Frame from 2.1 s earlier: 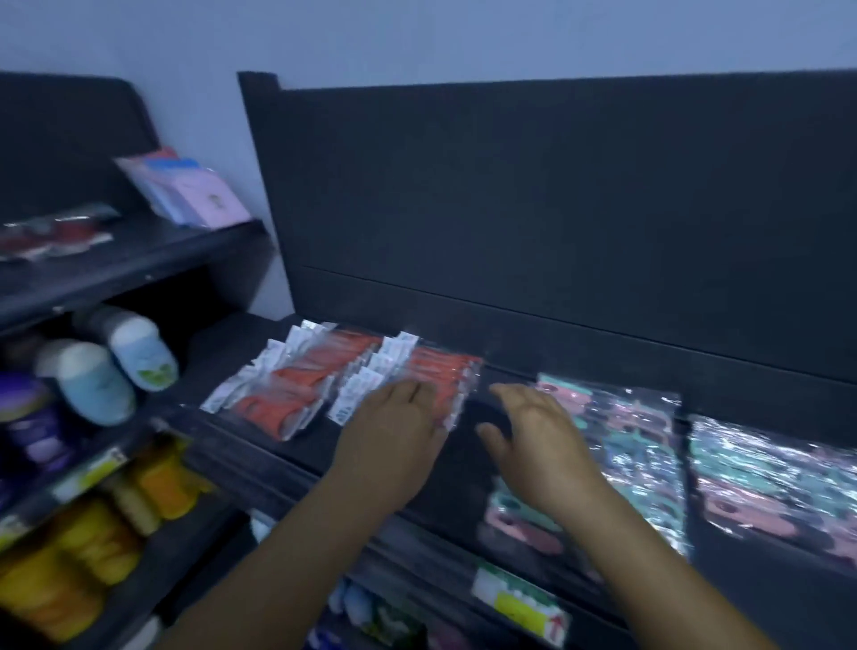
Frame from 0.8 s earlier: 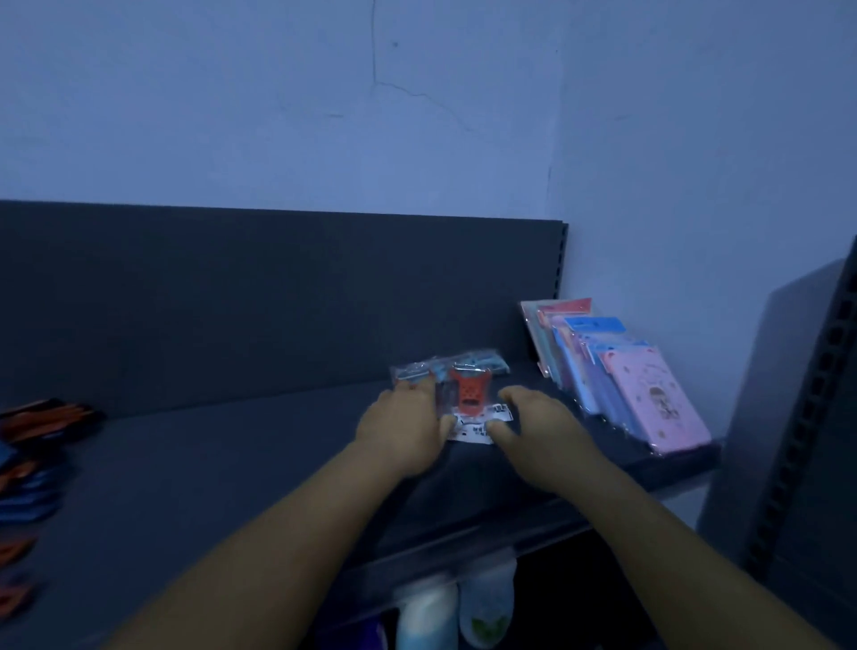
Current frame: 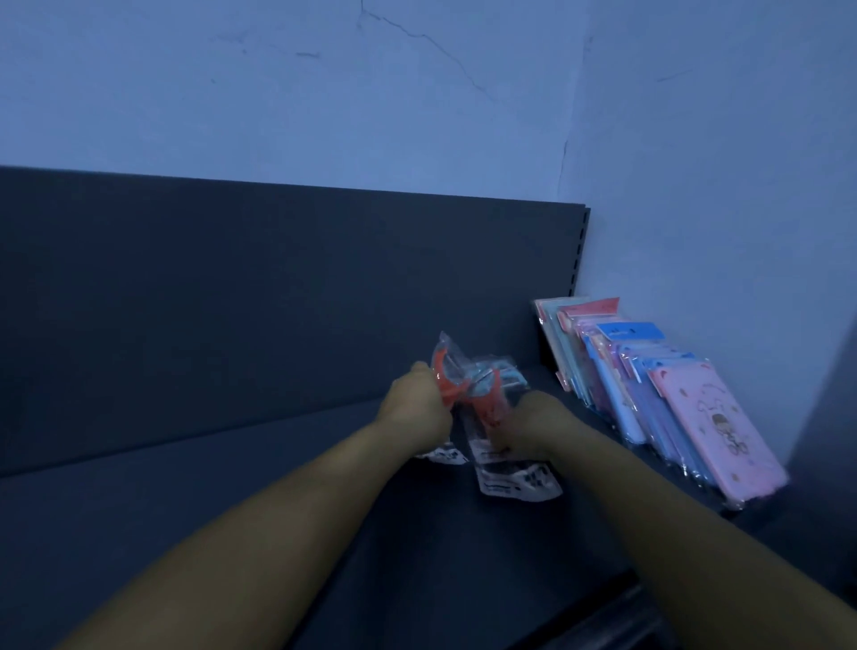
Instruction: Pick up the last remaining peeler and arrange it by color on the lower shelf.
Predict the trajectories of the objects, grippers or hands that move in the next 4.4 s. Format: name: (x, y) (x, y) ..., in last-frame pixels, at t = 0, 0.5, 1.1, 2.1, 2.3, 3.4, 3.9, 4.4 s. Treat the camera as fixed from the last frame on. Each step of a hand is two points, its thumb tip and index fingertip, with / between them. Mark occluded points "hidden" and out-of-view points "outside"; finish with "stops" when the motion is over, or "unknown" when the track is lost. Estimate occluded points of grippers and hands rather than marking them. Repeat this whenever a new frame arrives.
blue peeler in clear bag: (493, 374) (482, 366) (461, 348) hidden hidden hidden hidden hidden
orange peeler in clear bag: (449, 391) (469, 392) (453, 385) hidden hidden hidden hidden hidden
pair of bagged orange peelers: (494, 418) (522, 400) (507, 378) hidden hidden hidden hidden hidden
left hand: (439, 402)/(428, 386) (466, 390)/(446, 379) (461, 389)/(456, 403) unknown
right hand: (495, 426)/(508, 438) (516, 411)/(523, 427) (501, 399)/(497, 410) unknown

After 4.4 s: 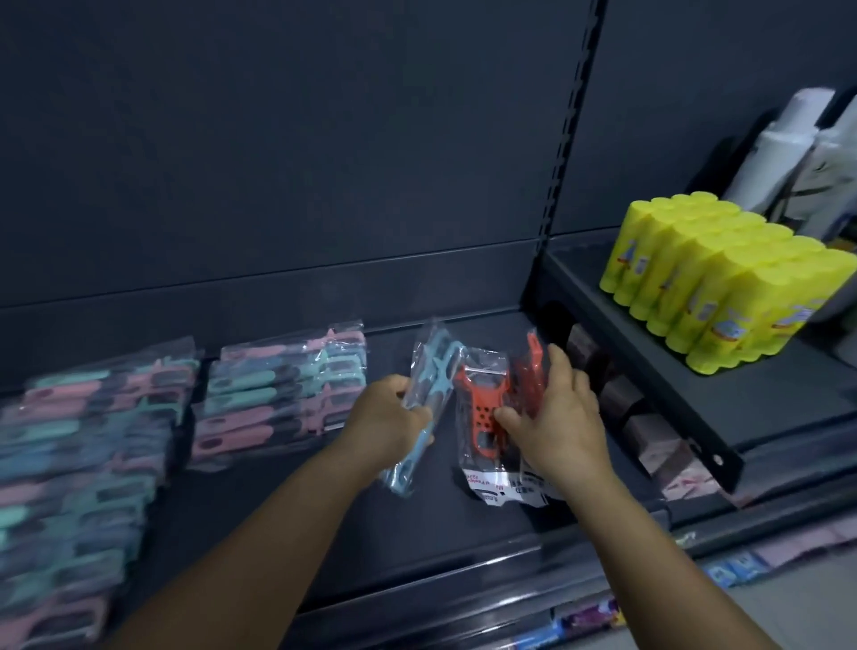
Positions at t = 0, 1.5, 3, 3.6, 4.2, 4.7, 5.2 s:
blue peeler in clear bag: (424, 402) (297, 462) (271, 473) stops
orange peeler in clear bag: (485, 415) (485, 415) (465, 437) (458, 423) (396, 399) outside outside
pair of bagged orange peelers: (532, 385) (501, 414) (524, 402) (498, 400) (433, 379) outside outside
left hand: (427, 410)/(430, 396) (273, 447)/(274, 438) (467, 435)/(446, 408) (462, 431)/(428, 393) (397, 400)/(383, 393) outside outside
right hand: (499, 406)/(553, 348) (363, 450)/(371, 445) (538, 412)/(559, 390) (482, 410)/(516, 398) (430, 380)/(432, 377) outside outside

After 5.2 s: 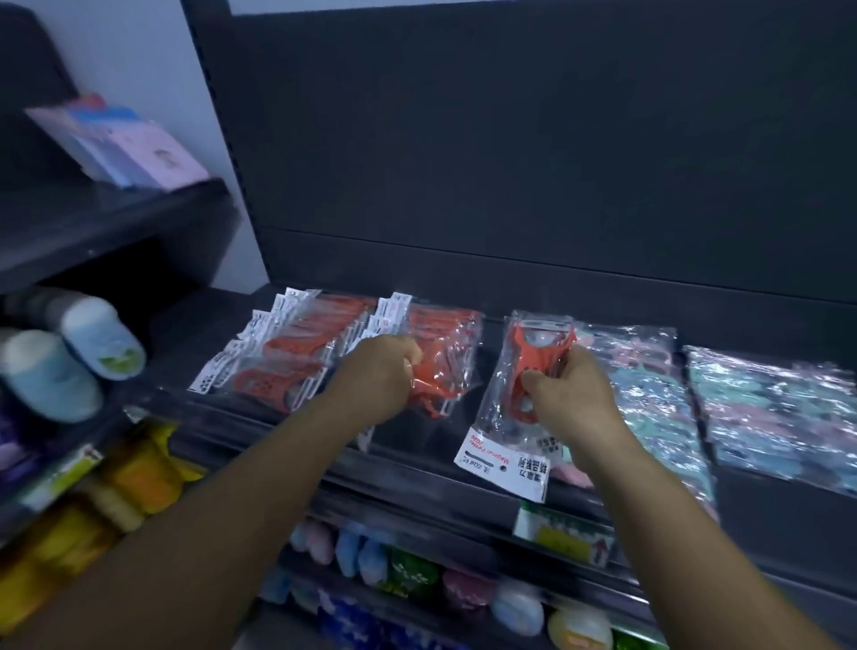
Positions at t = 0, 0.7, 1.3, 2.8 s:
orange peeler in clear bag: (422, 381) (395, 385) hidden hidden
pair of bagged orange peelers: (534, 378) (475, 356) (382, 396) (368, 405)
left hand: (397, 366)/(419, 370) (435, 351)/(439, 329) (382, 384)/(405, 386) (365, 408)/(379, 349)
right hand: (528, 371)/(529, 365) (483, 352)/(483, 346) (421, 401)/(432, 418) (404, 417)/(433, 370)

